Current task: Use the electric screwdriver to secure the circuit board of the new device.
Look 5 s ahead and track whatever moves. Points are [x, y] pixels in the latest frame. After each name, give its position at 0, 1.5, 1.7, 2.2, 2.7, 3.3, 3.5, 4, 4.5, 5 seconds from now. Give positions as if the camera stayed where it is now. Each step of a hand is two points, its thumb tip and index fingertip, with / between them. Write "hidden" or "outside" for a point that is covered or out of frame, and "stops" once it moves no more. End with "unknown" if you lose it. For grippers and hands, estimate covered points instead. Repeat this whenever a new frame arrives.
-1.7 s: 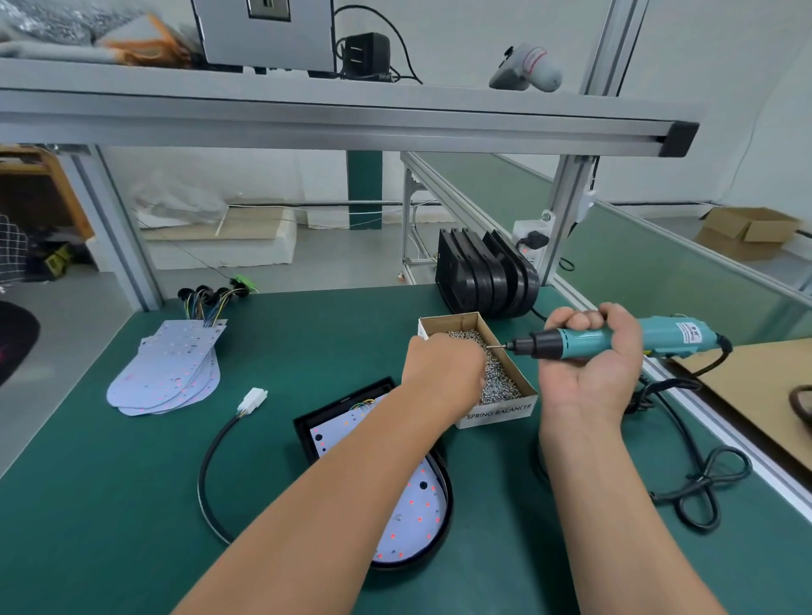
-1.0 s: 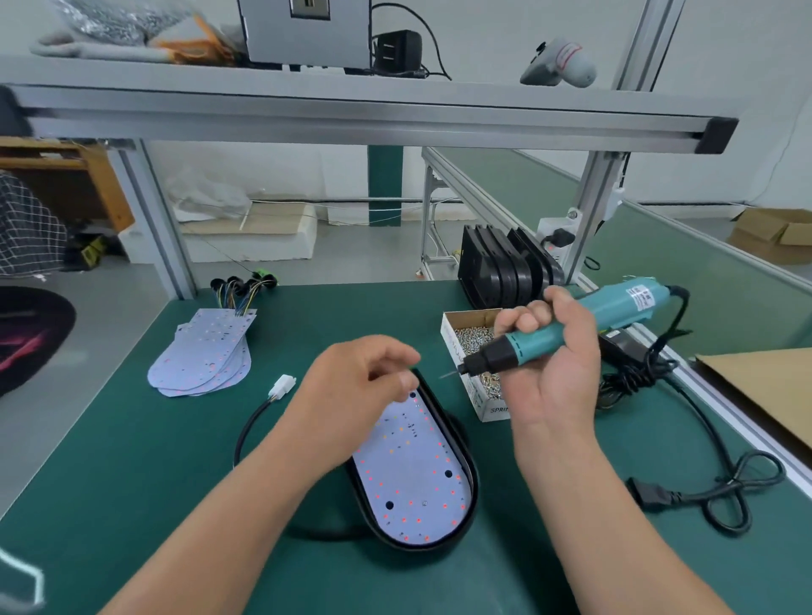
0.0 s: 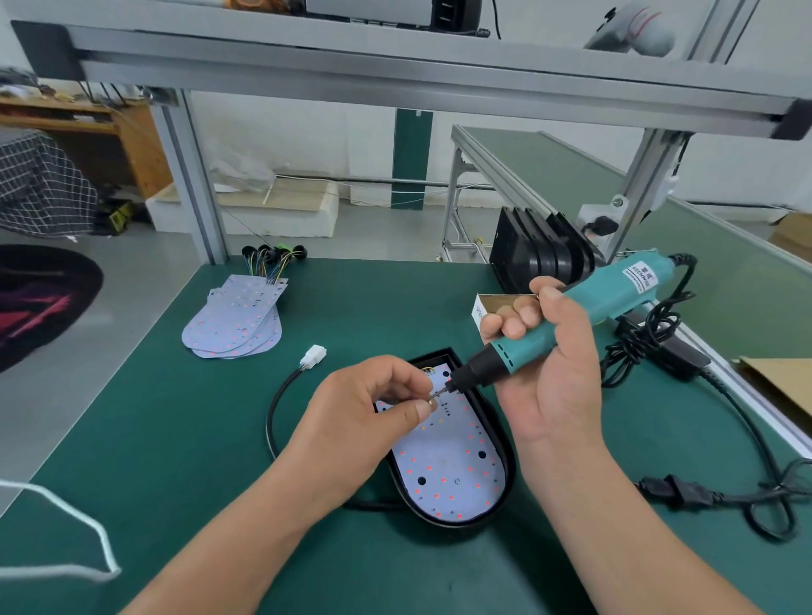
teal electric screwdriver: [567, 317] [562, 320] [551, 319] [550, 316] [538, 310] [541, 309] [531, 304] [528, 309] [584, 303] [607, 348]
black casing with fitted circuit board and cable: [444, 441] [448, 439] [449, 449] [465, 467] [466, 466] [466, 466] [466, 466] [466, 465] [451, 452] [436, 448]
small silver screw: [431, 398] [430, 384] [421, 396] [421, 405] [416, 416] [417, 415] [415, 415] [411, 417] hidden hidden
left hand: [425, 405]/[429, 391] [418, 437]/[389, 353] [411, 441]/[399, 367] [422, 450]/[417, 374] [423, 449]/[417, 372] [424, 449]/[416, 373] [423, 448]/[417, 374] [422, 447]/[418, 373] [407, 432]/[404, 350] [316, 353]/[302, 341]
right hand: [534, 290]/[535, 290] [538, 283]/[534, 296] [511, 289]/[518, 300] [505, 291]/[511, 302] [484, 298]/[490, 301] [484, 301]/[491, 304] [468, 305]/[474, 307] [466, 314]/[463, 303] [551, 280]/[552, 291] [592, 357]/[610, 357]

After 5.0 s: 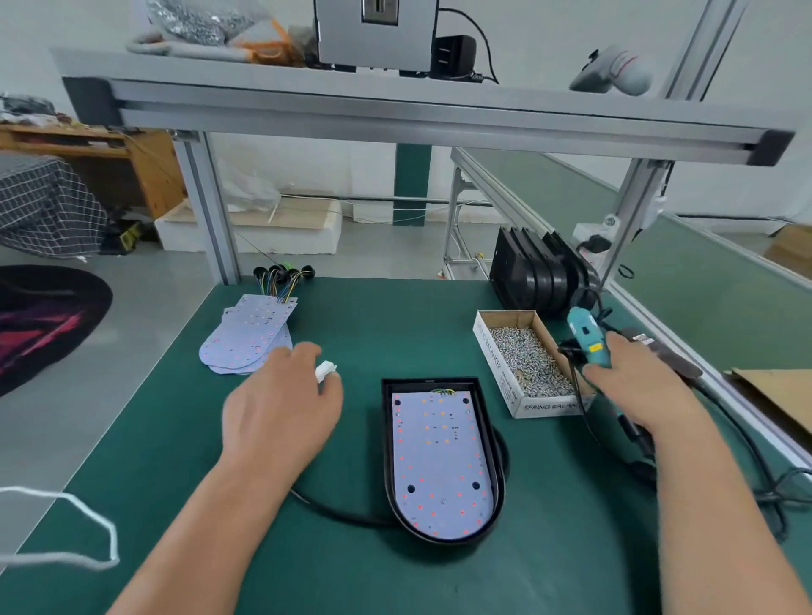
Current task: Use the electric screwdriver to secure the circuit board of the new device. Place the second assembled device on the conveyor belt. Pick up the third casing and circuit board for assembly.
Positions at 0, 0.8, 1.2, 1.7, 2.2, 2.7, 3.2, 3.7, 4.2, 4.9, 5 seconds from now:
teal electric screwdriver: [601, 361] [623, 386] stops
black casing with fitted circuit board and cable: [440, 458] [437, 462] [442, 472] [454, 478] [568, 382] outside outside hidden hidden hidden hidden
left hand: [327, 368]/[314, 356] [337, 366]/[343, 366] [406, 413]/[424, 415] [416, 422]/[430, 429] [370, 366]/[377, 354] [402, 390]/[401, 390] unknown
right hand: [588, 369]/[605, 370] [439, 438]/[484, 417] [441, 436]/[453, 393] [440, 420]/[424, 398] [583, 345]/[572, 307] outside unknown

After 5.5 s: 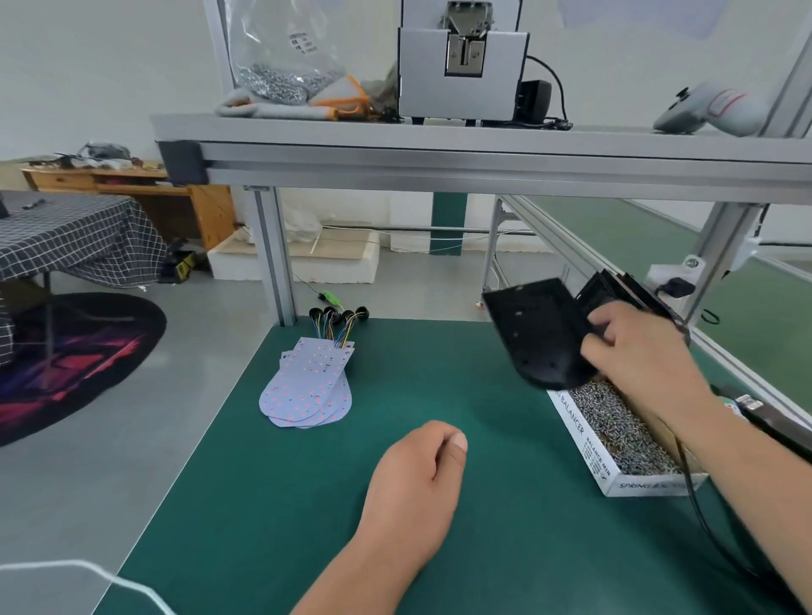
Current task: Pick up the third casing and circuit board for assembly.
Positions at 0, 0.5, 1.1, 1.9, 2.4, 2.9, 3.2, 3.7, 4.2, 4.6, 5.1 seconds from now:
empty black plastic casing: [542, 334] [515, 482] [522, 533] stops
white LED circuit board with cable: [307, 379] [315, 371] [316, 374] [345, 380] [339, 382] [332, 356] [388, 371] [449, 430] [444, 397] [367, 343] [451, 419]
white LED circuit board with cable: hidden hidden hidden [402, 416] [398, 450] [393, 462] [410, 445] stops
left hand: [458, 436]/[455, 457] [322, 398]/[311, 384] [308, 410]/[273, 378] [344, 404]/[348, 422] [325, 410]/[295, 381] [305, 399]/[308, 374] [361, 423]/[374, 376] [426, 457]/[438, 429] [462, 433]/[471, 421] [393, 385]/[418, 377] [453, 451]/[468, 449]
right hand: [591, 342]/[592, 337] [571, 506]/[537, 468] [446, 367]/[440, 374] [412, 369]/[409, 377] [398, 388]/[400, 396] [409, 393]/[418, 395] [427, 363]/[438, 343] [496, 326]/[492, 339] [459, 372]/[460, 387] [564, 423]/[513, 408] [573, 391]/[564, 369]

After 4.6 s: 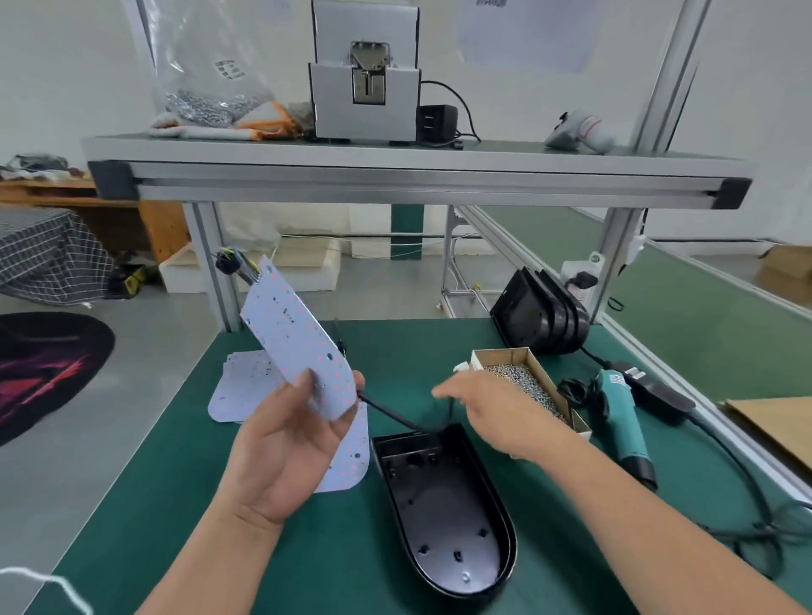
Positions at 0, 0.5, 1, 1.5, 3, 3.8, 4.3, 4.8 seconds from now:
empty black plastic casing: [445, 510] [445, 510] [445, 510] [445, 510] [470, 505] [468, 494] [470, 480] [447, 476]
white LED circuit board with cable: [298, 339] [381, 404] [396, 408] [404, 405] [397, 394] [398, 393] [416, 410] [433, 410]
left hand: [313, 371]/[335, 363] [369, 425]/[383, 423] [383, 426]/[397, 412] [392, 421]/[406, 396] [386, 415]/[403, 388] [391, 411]/[405, 384] [404, 425]/[420, 403] [417, 406]/[429, 390]
right hand: [479, 400]/[437, 391] [477, 370]/[469, 351] [468, 418]/[469, 409] [459, 409]/[467, 403] [443, 425]/[450, 405] [471, 426]/[456, 392] [479, 405]/[472, 369] [460, 388]/[449, 395]

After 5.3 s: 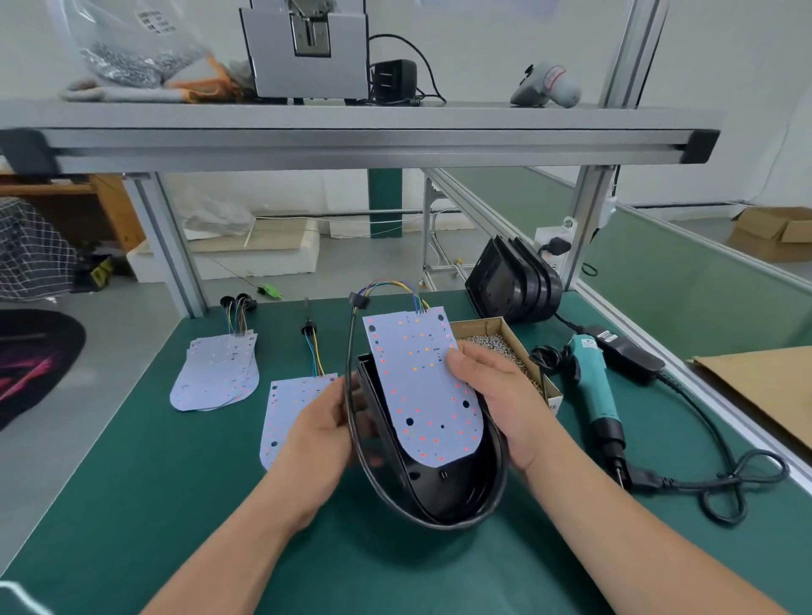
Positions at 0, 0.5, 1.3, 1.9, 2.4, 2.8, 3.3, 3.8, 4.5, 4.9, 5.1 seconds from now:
empty black plastic casing: [428, 450] [421, 462] [487, 393] [492, 373] [502, 363] [481, 382] [448, 422] [426, 412] [360, 404] [377, 447] [373, 448]
white LED circuit board with cable: [422, 385] [426, 396] [510, 342] [522, 333] [538, 327] [513, 341] [469, 377] [468, 380] [430, 402] [445, 409] [457, 423]
left hand: [384, 415]/[392, 385] [362, 424]/[390, 386] [277, 377]/[277, 383] [402, 459]/[395, 412] [382, 437]/[371, 456] [296, 367]/[283, 387] [397, 417]/[399, 382] [393, 386]/[398, 423] [329, 374]/[361, 373] [356, 414]/[387, 414] [355, 415]/[385, 411]
right hand: [444, 358]/[427, 359] [446, 364]/[419, 361] [524, 327]/[494, 323] [532, 323]/[503, 318] [547, 320]/[516, 309] [518, 332]/[489, 326] [484, 347]/[460, 334] [474, 352]/[462, 349] [453, 391]/[436, 341] [431, 326]/[434, 282] [432, 317]/[421, 292]

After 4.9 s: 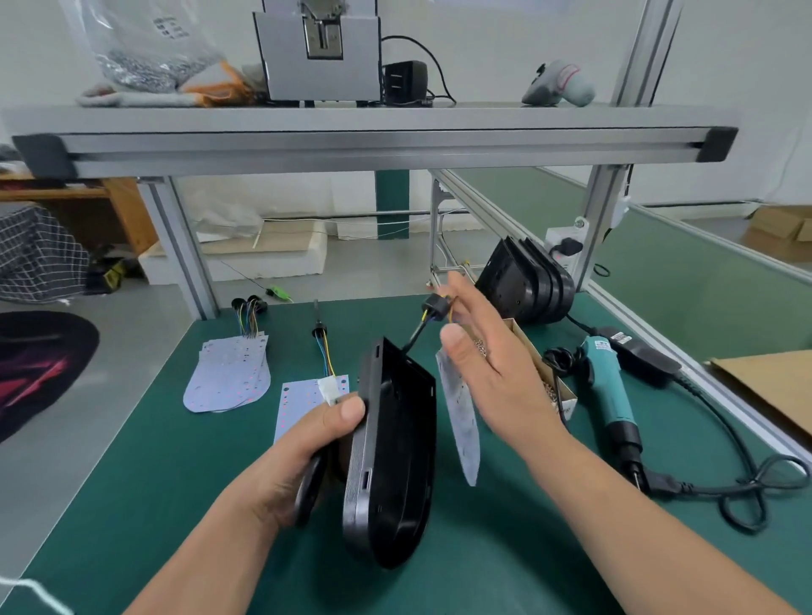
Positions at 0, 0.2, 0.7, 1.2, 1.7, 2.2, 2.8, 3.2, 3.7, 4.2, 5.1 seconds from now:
empty black plastic casing: [391, 450] [388, 451] [381, 431] [392, 437] [402, 423] [403, 426] [389, 421] [397, 426] [408, 421] [413, 413] [409, 405]
white LED circuit board with cable: [459, 412] [472, 426] [491, 465] [536, 445] [507, 466] [488, 456] [502, 461] [497, 467] [504, 465] [503, 466] [493, 469]
left hand: [370, 416]/[400, 416] [370, 418]/[398, 414] [353, 389]/[384, 392] [364, 401]/[389, 382] [372, 405]/[381, 364] [377, 411]/[376, 367] [367, 415]/[367, 355] [374, 415]/[367, 352] [377, 410]/[376, 351] [393, 425]/[380, 347] [397, 412]/[381, 337]
right hand: [444, 328]/[447, 283] [446, 319]/[434, 293] [423, 290]/[411, 286] [432, 321]/[447, 342] [406, 341]/[401, 334] [399, 345]/[404, 328] [396, 358]/[389, 348] [391, 369]/[380, 363] [390, 360]/[384, 358] [389, 359]/[387, 354] [393, 362]/[377, 365]

